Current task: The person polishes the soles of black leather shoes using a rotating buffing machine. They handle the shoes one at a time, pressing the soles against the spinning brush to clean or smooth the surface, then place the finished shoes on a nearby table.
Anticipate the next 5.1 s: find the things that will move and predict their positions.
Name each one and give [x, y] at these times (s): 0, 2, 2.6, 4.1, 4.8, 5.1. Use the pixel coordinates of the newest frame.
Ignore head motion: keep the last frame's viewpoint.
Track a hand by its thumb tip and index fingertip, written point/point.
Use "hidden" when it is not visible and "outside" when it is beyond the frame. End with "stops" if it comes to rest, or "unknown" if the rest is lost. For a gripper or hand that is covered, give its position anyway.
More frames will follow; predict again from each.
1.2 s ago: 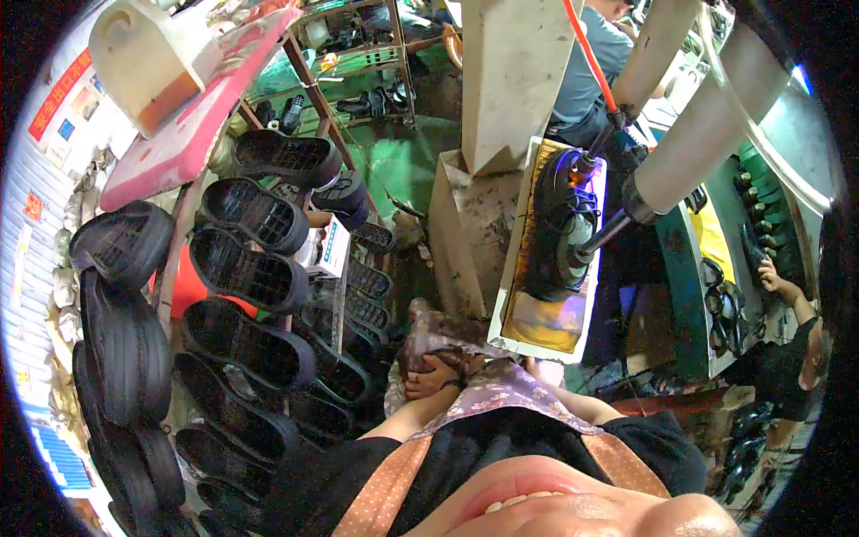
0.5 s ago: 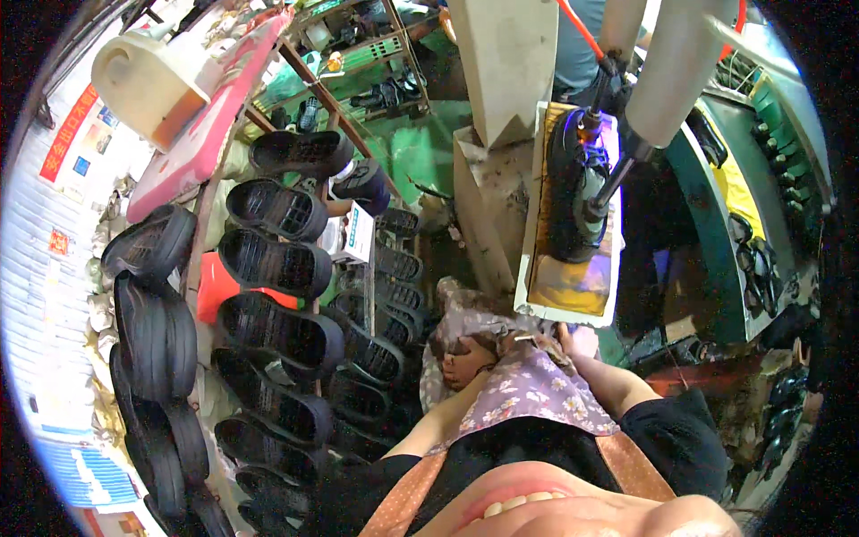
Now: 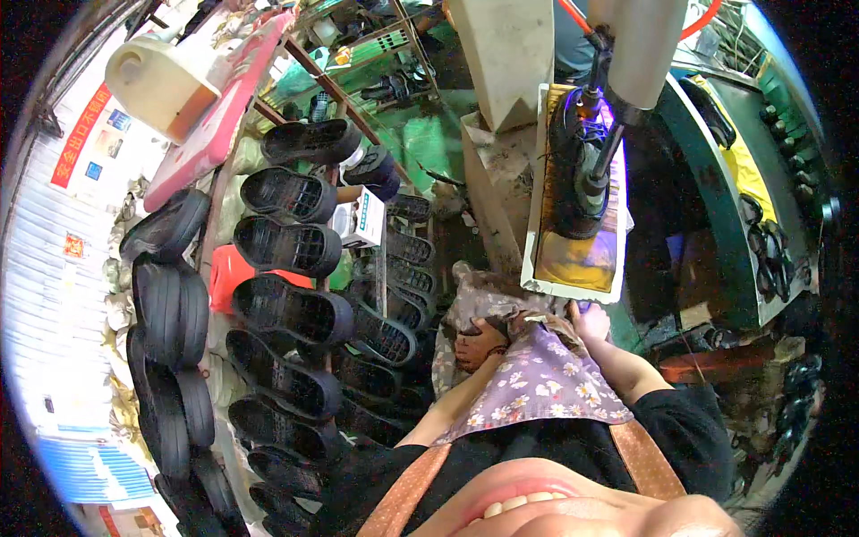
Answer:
marking pen: hidden [593, 294] [588, 293] [594, 206] [582, 222] [581, 240]
yellow padded swivel platform: [577, 204] [577, 204] [577, 204] [541, 225] [530, 232] [517, 231]
right hand: [571, 304]/[590, 313] [559, 299]/[576, 296] [559, 299]/[578, 295] [596, 194]/[587, 186] [579, 212]/[573, 205] [577, 233]/[571, 223]

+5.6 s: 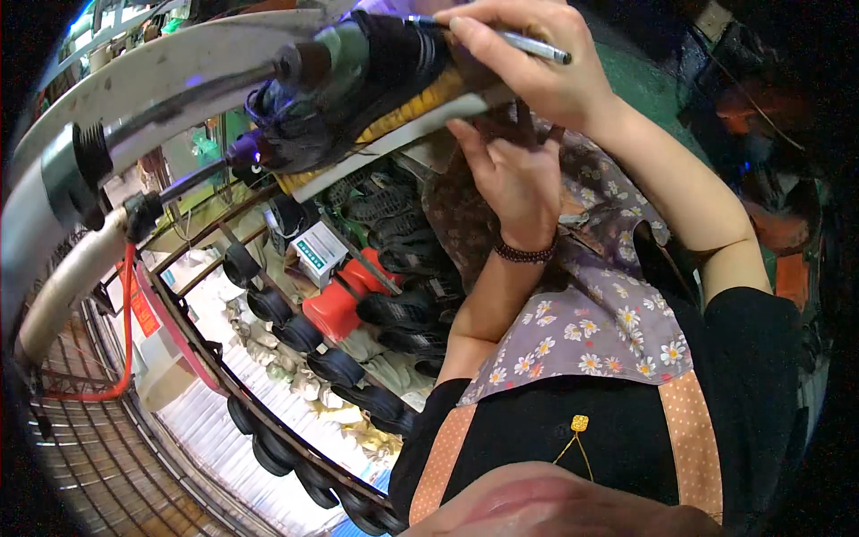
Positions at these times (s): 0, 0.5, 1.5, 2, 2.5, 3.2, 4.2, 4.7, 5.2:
black leather lace-up shoe on a last: [329, 83] [329, 83] [329, 83] [329, 83] [329, 83] [329, 83] [327, 89] outside [560, 3]
black rubber sole: [356, 118] [356, 118] [356, 118] [356, 118] [356, 118] [356, 118] [399, 91] [367, 87] [381, 113]
marking pen: [494, 38] [446, 39] [437, 51] [468, 115] [582, 77] [426, 113] [335, 147] hidden hidden
yellow padded swivel platform: [389, 128] [406, 140] [406, 140] [433, 123] [443, 139] [433, 155] [436, 101] stops
left hand: [442, 134]/[476, 85] [344, 281]/[306, 279] [295, 60]/[272, 48] [319, 181]/[346, 149] [432, 183]/[478, 133] [417, 185]/[355, 182] [462, 184]/[374, 183] [466, 162]/[373, 170] [494, 211]/[389, 211]
right hand: [476, 31]/[464, 22] [418, 28]/[404, 13] [415, 48]/[405, 39] [447, 114]/[441, 101] [555, 69]/[541, 55] [413, 94]/[404, 79] [339, 201]/[333, 176] [654, 18]/outside [707, 71]/outside

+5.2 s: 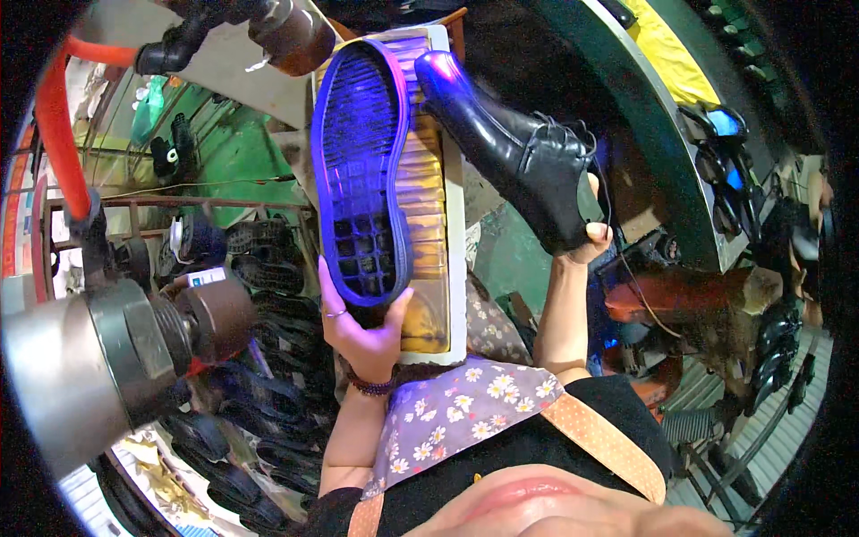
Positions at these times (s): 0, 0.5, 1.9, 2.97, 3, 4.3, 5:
black leather lace-up shoe on a last: [517, 154] [518, 153] [362, 232] [387, 355] [371, 374] [504, 284] [487, 313]
black rubber sole: [362, 175] [360, 173] [246, 264] [353, 280] [343, 303] [442, 283] [465, 264]
left hand: [405, 288]/[320, 259] [410, 296]/[320, 265] [270, 286]/[263, 230] [403, 370]/[364, 300] [404, 372]/[366, 302] [470, 362]/[446, 307] [435, 369]/[396, 296]
right hand: [597, 228]/[579, 170] [598, 222]/[586, 162] [500, 328]/[515, 244] [400, 373]/[373, 234] [400, 379]/[358, 246] [603, 233]/[586, 227] [590, 250]/[589, 226]

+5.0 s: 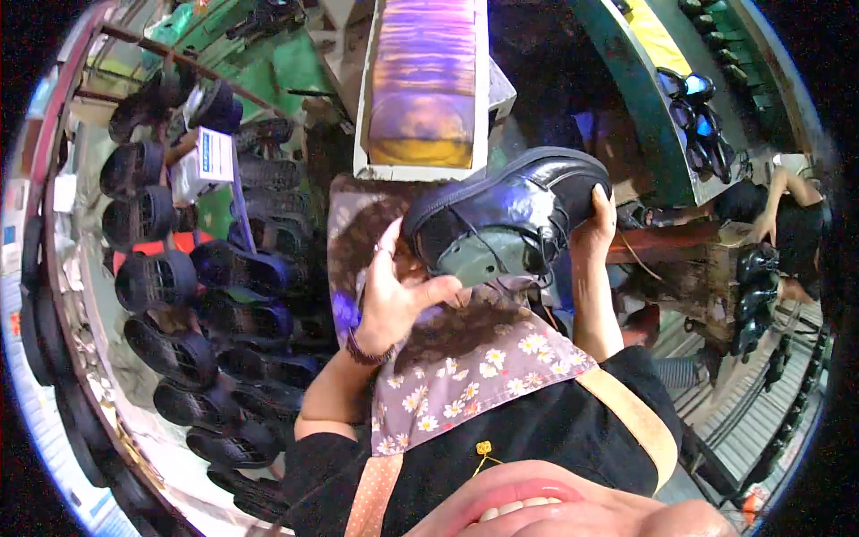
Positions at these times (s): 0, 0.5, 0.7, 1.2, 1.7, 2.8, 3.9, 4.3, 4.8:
black leather lace-up shoe on a last: [510, 222] [427, 62] [407, 55] [399, 89] [410, 62] stops
black rubber sole: [483, 185] [462, 86] [435, 99] [398, 137] [426, 125] stops
marking pen: hidden hidden hidden [455, 127] [535, 119] [528, 133] [519, 165] [562, 164] [534, 110]
yellow padded swivel platform: [427, 74] [427, 74] [427, 74] [427, 74] [432, 151] [411, 142] [412, 180] [452, 169] [459, 107]
left hand: [457, 281]/[413, 213] [396, 142]/[401, 145] [400, 66]/[398, 100] [354, 144]/[316, 133] [372, 143]/[340, 115] [297, 132]/[283, 109] [316, 154]/[326, 134] [396, 168]/[426, 160] [456, 182]/[353, 111]
right hand: [597, 187]/[594, 169] outside outside [400, 157]/[452, 137] [555, 128]/[529, 111] [516, 110]/[503, 100] [508, 142]/[510, 134] [543, 138]/[546, 128] [520, 65]/[516, 64]

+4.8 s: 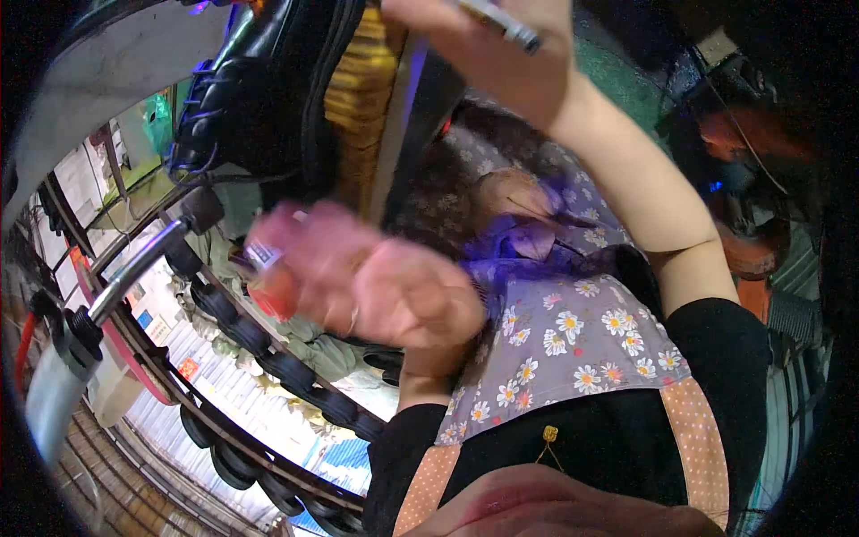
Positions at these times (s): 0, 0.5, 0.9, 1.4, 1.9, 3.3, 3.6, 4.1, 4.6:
black leather lace-up shoe on a last: [255, 87] [255, 87] [276, 75] [346, 30] outside hidden hidden hidden hidden
black rubber sole: [322, 94] [322, 94] [381, 74] [381, 155] [313, 59] [319, 68] [276, 58] stops
marking pen: [490, 16] [377, 126] [218, 176] hidden hidden hidden hidden hidden hidden
yellow padded swivel platform: [369, 107] [383, 29] [418, 50] stops
left hand: [405, 241]/[263, 234] [411, 168]/[324, 175] [460, 156]/[353, 153] [452, 117]/[343, 127] [457, 126]/[337, 147] [389, 153]/[313, 157] [363, 190]/[353, 187] [381, 207]/[361, 206] [341, 232]/[303, 208]
right hand: outside [334, 179]/[311, 105] [272, 228]/[251, 204] [418, 55]/[431, 10] [670, 21]/outside unknown

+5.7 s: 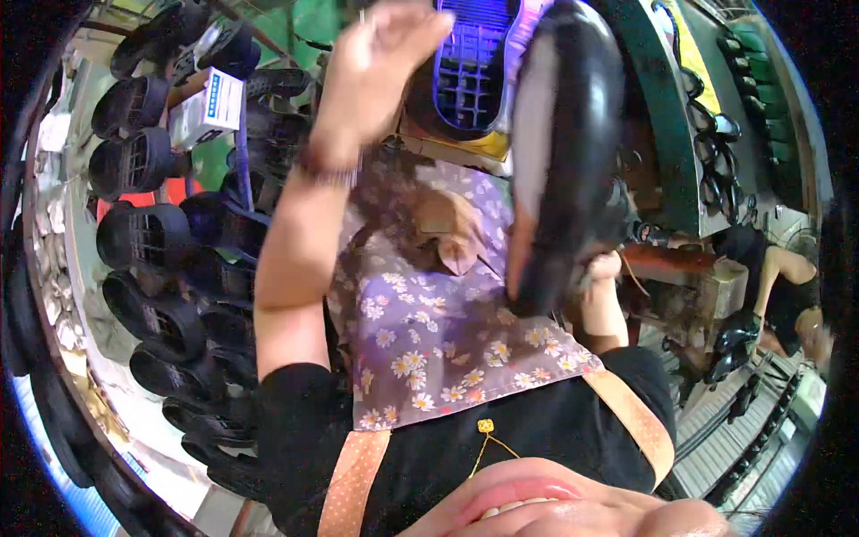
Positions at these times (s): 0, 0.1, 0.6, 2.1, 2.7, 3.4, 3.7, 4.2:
black rubber sole: [472, 56] [467, 54] [408, 100] [308, 157] [447, 170] [521, 144] [464, 194] [509, 192]
marking pen: hidden hidden hidden [502, 252] [515, 186] [644, 207] hidden hidden
black leather lace-up shoe on a last: [566, 154] [602, 185] [580, 180] [394, 207] [457, 251] [511, 243] [524, 209] [513, 234]
left hand: [409, 39]/[435, 46] outside [331, 14]/outside [399, 247]/[321, 183] [442, 284]/[398, 187] [452, 209]/[482, 176] [494, 251]/[471, 184] [478, 278]/[455, 200]
right hand: [580, 269]/[547, 201] [615, 262]/[573, 202] [606, 272]/[568, 208] [461, 307]/[468, 215] [473, 264]/[451, 161] [577, 198]/[600, 117] [629, 190]/[610, 174] [625, 212]/[599, 197]

